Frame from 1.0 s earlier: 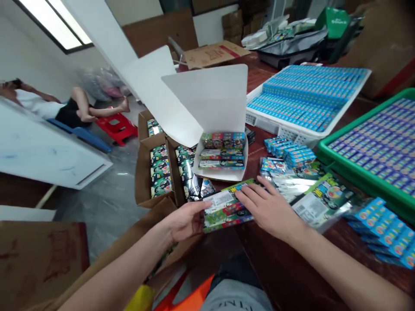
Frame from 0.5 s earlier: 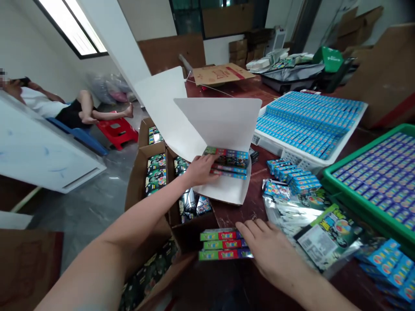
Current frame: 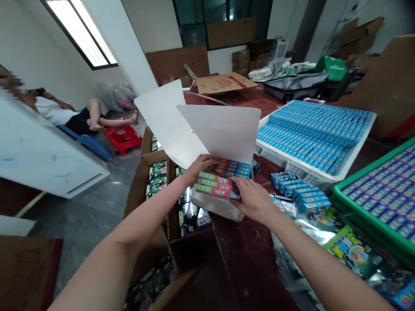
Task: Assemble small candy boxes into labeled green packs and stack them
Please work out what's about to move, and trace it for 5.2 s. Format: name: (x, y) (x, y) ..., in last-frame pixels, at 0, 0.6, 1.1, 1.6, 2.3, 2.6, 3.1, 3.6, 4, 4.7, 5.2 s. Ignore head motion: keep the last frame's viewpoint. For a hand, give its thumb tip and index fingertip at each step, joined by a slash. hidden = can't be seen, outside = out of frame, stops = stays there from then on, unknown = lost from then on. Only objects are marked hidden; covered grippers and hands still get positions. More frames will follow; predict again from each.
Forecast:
stack of three filled candy packs: (217, 185) (221, 168) (221, 166) (223, 169) (227, 176) stops
green labeled pack sleeve: (350, 255) (350, 255) (326, 254) (406, 302) outside outside outside outside outside outside outside
left hand: (215, 172)/(219, 162) (225, 186)/(231, 167) (232, 180)/(236, 160) unknown
right hand: (234, 197)/(231, 179) (231, 190)/(242, 163) (310, 303)/(312, 280) outside outside unknown

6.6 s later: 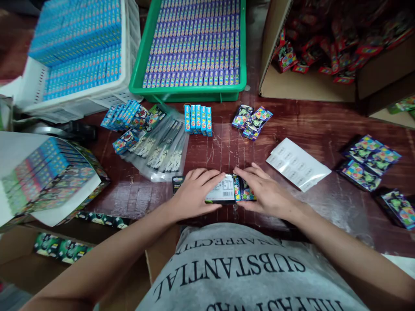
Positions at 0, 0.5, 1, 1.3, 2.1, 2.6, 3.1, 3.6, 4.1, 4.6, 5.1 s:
green labeled pack sleeve: (209, 187) (219, 184) hidden hidden (215, 186) (215, 186) (215, 186) (215, 186) (214, 189) (221, 199) (224, 200)
small red candy box: hidden hidden hidden hidden hidden (285, 197) (284, 212) (289, 220) (281, 212) (251, 208) hidden
small green candy box: hidden hidden hidden hidden outside (315, 214) (303, 220) (306, 225) (301, 224) (260, 213) (260, 208)
small red candy box: hidden hidden hidden hidden (306, 106) (301, 131) stops
left hand: (220, 205)/(225, 175) (231, 204)/(232, 172) (252, 159)/(256, 150) (332, 43)/(358, 22) (315, 87)/(315, 84) (285, 214)/(291, 181) (281, 225)/(298, 188) (274, 231)/(300, 207) (240, 223)/(247, 180) (228, 218)/(238, 187) (231, 218)/(242, 187)
right hand: (241, 200)/(234, 167) (249, 200)/(242, 178) (266, 168)/(259, 148) (408, 7)/outside outside (308, 226)/(322, 190) (288, 229)/(301, 193) (289, 238)/(304, 199) (281, 226)/(287, 199) (253, 222)/(251, 195) (266, 223)/(257, 195)

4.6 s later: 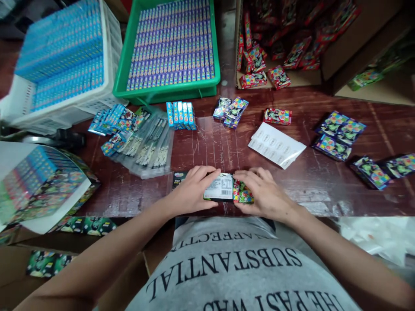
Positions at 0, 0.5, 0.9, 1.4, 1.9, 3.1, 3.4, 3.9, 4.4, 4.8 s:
green labeled pack sleeve: (207, 186) (210, 186) (211, 180) (216, 166) (228, 157) (235, 170) (235, 170) (231, 168) (238, 169) (238, 169)
small green candy box: (244, 193) (244, 188) (246, 178) (252, 156) (243, 130) hidden hidden hidden hidden hidden
left hand: (216, 202)/(222, 172) (219, 203)/(225, 172) (219, 195)/(224, 163) (225, 179)/(222, 147) (237, 162)/(222, 129) (233, 142)/(232, 143) (232, 138)/(232, 141) (229, 143)/(229, 145) (282, 124)/(280, 124) (277, 114)/(271, 120)
right hand: (239, 203)/(234, 178) (250, 202)/(239, 176) (255, 190)/(245, 164) (261, 175)/(254, 144) (253, 155)/(247, 124) (248, 140)/(247, 144) (248, 137)/(247, 143) (263, 145)/(263, 135) (303, 134)/(302, 139) (305, 124)/(305, 133)

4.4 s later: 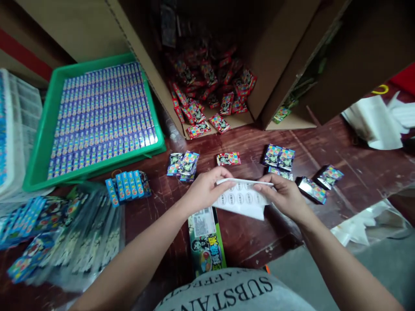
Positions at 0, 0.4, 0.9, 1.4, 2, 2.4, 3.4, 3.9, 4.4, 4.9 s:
green labeled pack sleeve: (206, 240) (206, 240) (206, 240) (206, 240) (198, 259) (198, 274) (196, 277) (192, 283) outside outside
white sticker sheet: (243, 197) (237, 192) (236, 187) (243, 191) stops
left hand: (234, 183)/(233, 180) (227, 173)/(225, 176) (226, 167)/(224, 175) (218, 191)/(212, 179) (179, 232)/(185, 218) (193, 254)/(201, 220) (189, 249)/(189, 236) (190, 237)/(192, 231) (197, 252)/(197, 244) (193, 261)/(194, 252)
right hand: (254, 187)/(256, 187) (252, 179)/(256, 183) (268, 166)/(266, 167) (265, 171)/(272, 147) (197, 228)/(183, 192) (206, 235)/(200, 194) (213, 237)/(208, 198) (212, 230)/(217, 191) (221, 233)/(218, 199) (205, 255)/(202, 242)

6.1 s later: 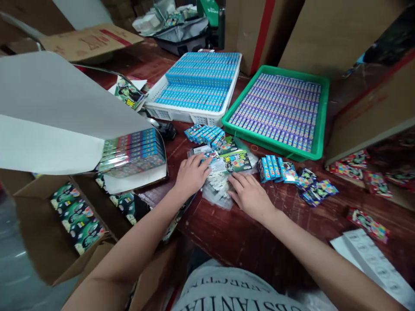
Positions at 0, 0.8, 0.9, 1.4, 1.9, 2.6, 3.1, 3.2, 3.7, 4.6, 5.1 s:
green labeled pack sleeve: (228, 162) (251, 182) (256, 190) (295, 256) (303, 242) (286, 220) (263, 217) (260, 219) (271, 226) stops
small red candy box: (368, 225) (368, 225) (368, 225) (368, 225) (368, 225) (368, 225) (368, 225) (368, 225) (368, 225) (368, 225) (377, 215)
small blue candy box: (290, 173) (290, 173) (290, 173) (290, 173) (290, 173) (290, 173) (290, 173) (290, 173) (296, 173) (330, 253) (349, 252)
small purple candy box: hidden hidden hidden (337, 189) (337, 189) (337, 189) (337, 189) (337, 189) (333, 187) (406, 296) (367, 273)
left hand: (210, 172)/(211, 160) (266, 181)/(265, 180) (273, 195)/(274, 196) (305, 266)/(306, 246) (329, 265)/(320, 251) (288, 212)/(282, 214) (261, 206)/(258, 210) (261, 212)/(256, 215) (299, 189)/(302, 166) (323, 260)/(349, 245) (364, 210)/(399, 219)
right hand: (230, 192)/(228, 177) (279, 178)/(275, 163) (282, 187)/(280, 175) (332, 259)/(315, 251) (361, 257)/(354, 267) (312, 210)/(301, 213) (294, 240)/(283, 237) (295, 242)/(282, 241) (322, 199)/(324, 172) (379, 278)/(381, 272) outside

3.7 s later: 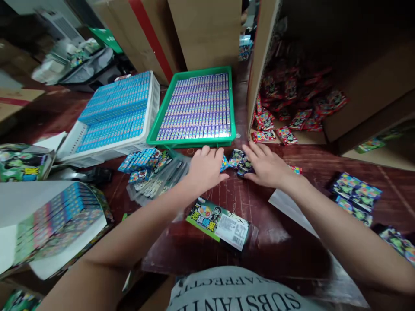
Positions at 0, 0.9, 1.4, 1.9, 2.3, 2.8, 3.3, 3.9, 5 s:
green labeled pack sleeve: (219, 225) (219, 225) (219, 225) (219, 225) (219, 225) (219, 225) (220, 225) (227, 232) (241, 232)
small red candy box: (296, 171) (296, 171) (292, 165) (299, 170) (319, 247) (315, 255) hidden hidden hidden
small blue candy box: (223, 162) (264, 218) (271, 211) (271, 211) (271, 211) (271, 219) (271, 228) (261, 240) hidden
small purple candy box: (247, 162) (311, 224) (287, 220) (287, 220) (292, 228) (298, 238) (284, 234) (271, 239) hidden
small green candy box: (370, 145) (370, 145) (382, 136) (363, 205) (342, 279) (339, 268) (340, 258) stops
left hand: (225, 177)/(220, 156) (261, 227)/(275, 203) (278, 168)/(300, 162) (295, 172)/(302, 162) (312, 248)/(315, 224) (288, 260)/(304, 222) (229, 248)/(237, 212) (239, 256)/(245, 218) (252, 258)/(259, 220)
right hand: (247, 175)/(240, 152) (297, 219)/(299, 213) (372, 149)/(384, 134) unknown

